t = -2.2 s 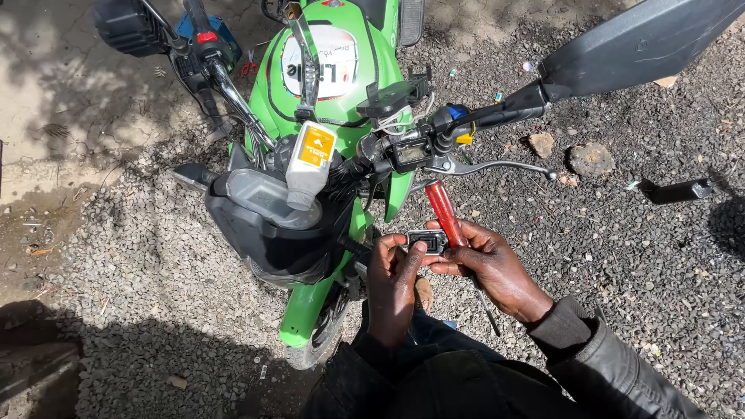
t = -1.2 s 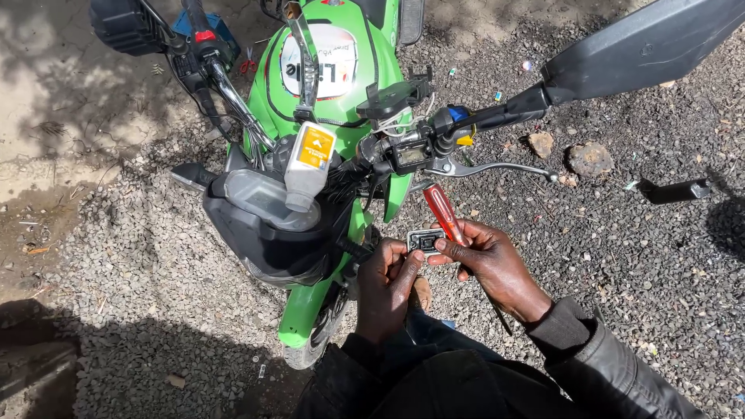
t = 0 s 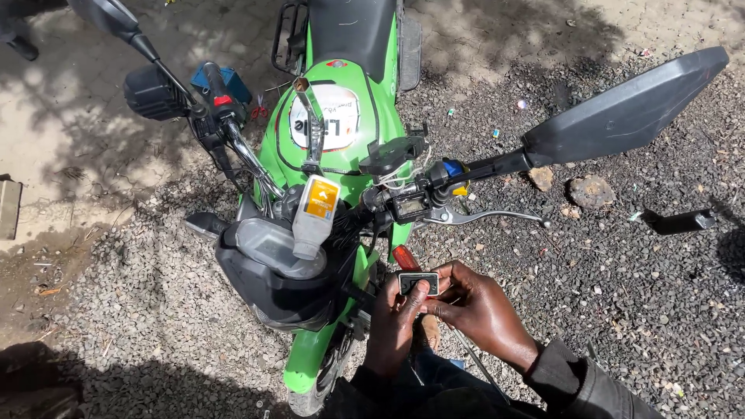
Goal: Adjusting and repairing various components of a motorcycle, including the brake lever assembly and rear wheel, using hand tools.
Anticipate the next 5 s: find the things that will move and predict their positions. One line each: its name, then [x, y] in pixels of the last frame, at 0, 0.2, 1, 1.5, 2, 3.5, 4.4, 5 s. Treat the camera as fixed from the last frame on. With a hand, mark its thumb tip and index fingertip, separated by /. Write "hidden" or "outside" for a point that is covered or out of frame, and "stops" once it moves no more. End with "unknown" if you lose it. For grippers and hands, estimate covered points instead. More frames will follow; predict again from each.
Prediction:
red-handled screwdriver: [424, 292] [421, 295] [392, 306] stops
black rectangular brake reservoir cover: [418, 284] [415, 280] [377, 276] stops
silver brake lever: [485, 214] [485, 214] [472, 214] [469, 207] [477, 219] [478, 217] [472, 204] [471, 205]
left hand: [423, 284]/[428, 281] [418, 279]/[426, 274] [379, 273]/[373, 251] [379, 273]/[368, 251] [381, 273]/[368, 253] [383, 273]/[379, 253] [381, 272]/[373, 252] [377, 273]/[367, 252]
right hand: [424, 309]/[431, 292] [421, 313]/[427, 296] [500, 216]/[487, 157] [485, 201]/[484, 156] [506, 230]/[488, 159] [500, 231]/[487, 162] [484, 199]/[485, 158] [485, 206]/[481, 160]

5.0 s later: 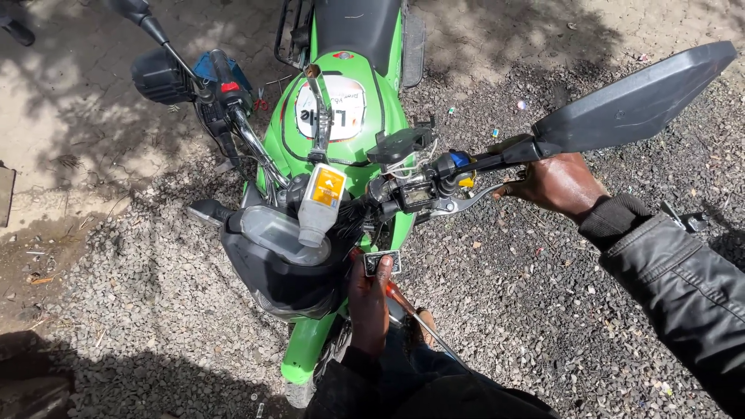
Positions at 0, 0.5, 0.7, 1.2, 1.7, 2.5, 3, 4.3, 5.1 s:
red-handled screwdriver: [398, 297] [398, 296] [398, 296] [398, 296] [397, 296] [383, 282] [382, 238] [385, 221] [395, 212]
black rectangular brake reservoir cover: [382, 263] [383, 264] [384, 262] [384, 262] [384, 263] [389, 245] [386, 193] [425, 193] [422, 187]
silver brake lever: [480, 196] [477, 194] [482, 205] [477, 193] [481, 205] [481, 198] [484, 204] [502, 191] [502, 191]
left hand: [385, 260]/[374, 240] [387, 260]/[381, 241] [387, 258]/[380, 239] [386, 259]/[380, 240] [387, 259]/[382, 240] [399, 248]/[396, 245] [390, 201]/[392, 195] [420, 208]/[414, 176] [425, 203]/[418, 173]
right hand: [494, 196]/[491, 151] [493, 187]/[496, 144] [505, 215]/[490, 150] [493, 184]/[490, 150] [505, 215]/[490, 153] [485, 204]/[502, 146] [489, 213]/[504, 155] [441, 193]/[448, 189] [450, 195]/[445, 183]

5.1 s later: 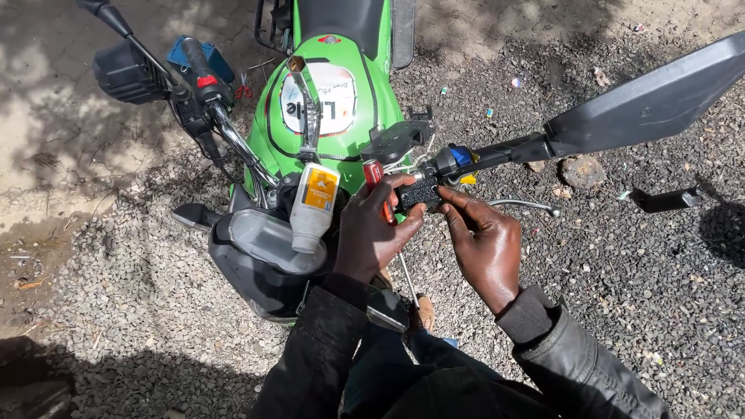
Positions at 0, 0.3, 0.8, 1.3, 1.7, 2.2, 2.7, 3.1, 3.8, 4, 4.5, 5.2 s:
red-handled screwdriver: [390, 220] [389, 218] [386, 213] [381, 215] [382, 212] [379, 212] [378, 213] [378, 209] [382, 214] [381, 214] stops
silver brake lever: [501, 201] [501, 201] [489, 204] [478, 200] [481, 205] [480, 207] [481, 203] [476, 194] [482, 205] [476, 196] [472, 199] [472, 203]
right hand: [449, 203]/[443, 189] [454, 212]/[446, 199] [490, 220]/[503, 139] [505, 197]/[498, 141] [510, 210]/[493, 143] [504, 211]/[488, 137] [504, 211]/[494, 157] [495, 191]/[487, 156] [511, 208]/[488, 147] [498, 196]/[481, 153] [496, 205]/[487, 156] [488, 206]/[478, 151]

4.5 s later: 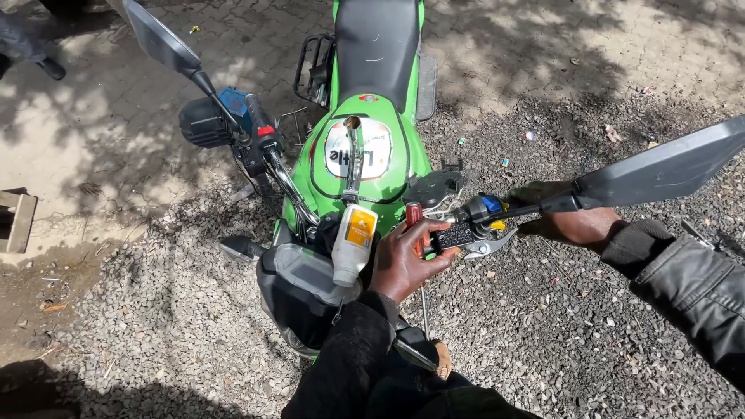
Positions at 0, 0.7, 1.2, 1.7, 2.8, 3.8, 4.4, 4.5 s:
right hand: [524, 248]/[514, 203] [517, 249]/[507, 198] [529, 259]/[520, 214] [522, 249]/[513, 203] [523, 261]/[525, 217] [515, 258]/[526, 216] [523, 261]/[529, 217] [531, 261]/[535, 225]

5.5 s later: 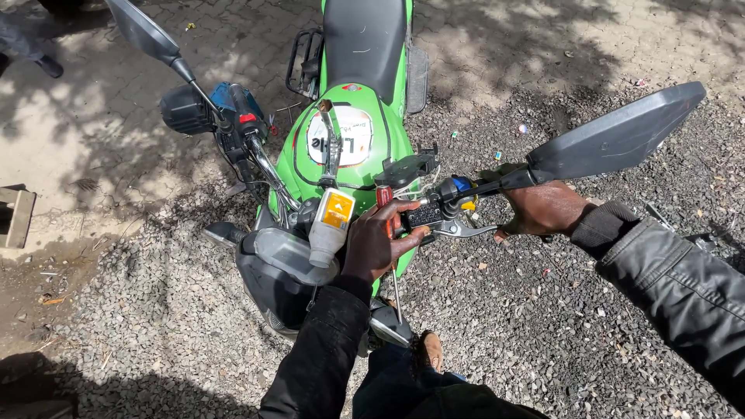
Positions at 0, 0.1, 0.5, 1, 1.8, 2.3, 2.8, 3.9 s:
red-handled screwdriver: [389, 233] [389, 233] [388, 234] [388, 233] [387, 233] [390, 233] [384, 237] outside
silver brake lever: [481, 230] [481, 229] [472, 220] [471, 220] [471, 230] [471, 226] [470, 230] [479, 306]
left hand: [425, 231]/[418, 206] [423, 231]/[418, 207] [422, 230]/[415, 206] [422, 233]/[416, 207] [422, 233]/[417, 207] [427, 232]/[419, 206] [420, 239]/[403, 192] outside
right hand: [493, 243]/[499, 204] [475, 234]/[487, 193] [476, 209]/[489, 184] [479, 214]/[482, 184] [499, 243]/[478, 183] [499, 236]/[481, 181] [496, 231]/[498, 186] outside

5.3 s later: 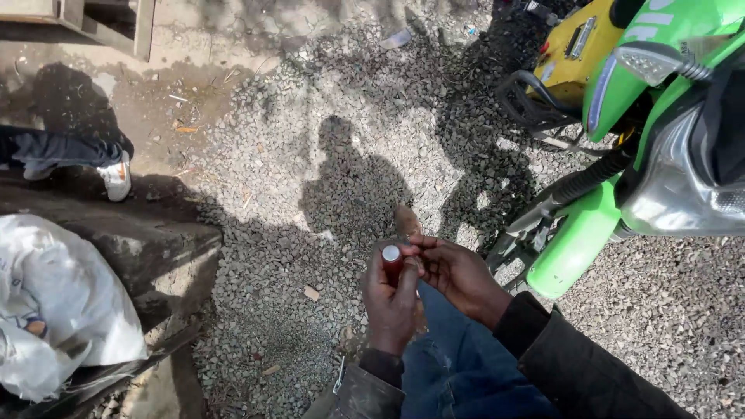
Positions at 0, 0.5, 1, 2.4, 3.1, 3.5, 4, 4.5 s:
red-handled screwdriver: [392, 268] [380, 26] outside outside outside outside outside outside
small metal wrench: hidden [406, 71] outside outside outside outside outside outside
left hand: [412, 261]/[413, 253] [394, 28]/[402, 13] outside outside outside outside outside outside
right hand: [425, 255]/[410, 241] [414, 61]/[399, 55] outside outside outside outside outside outside

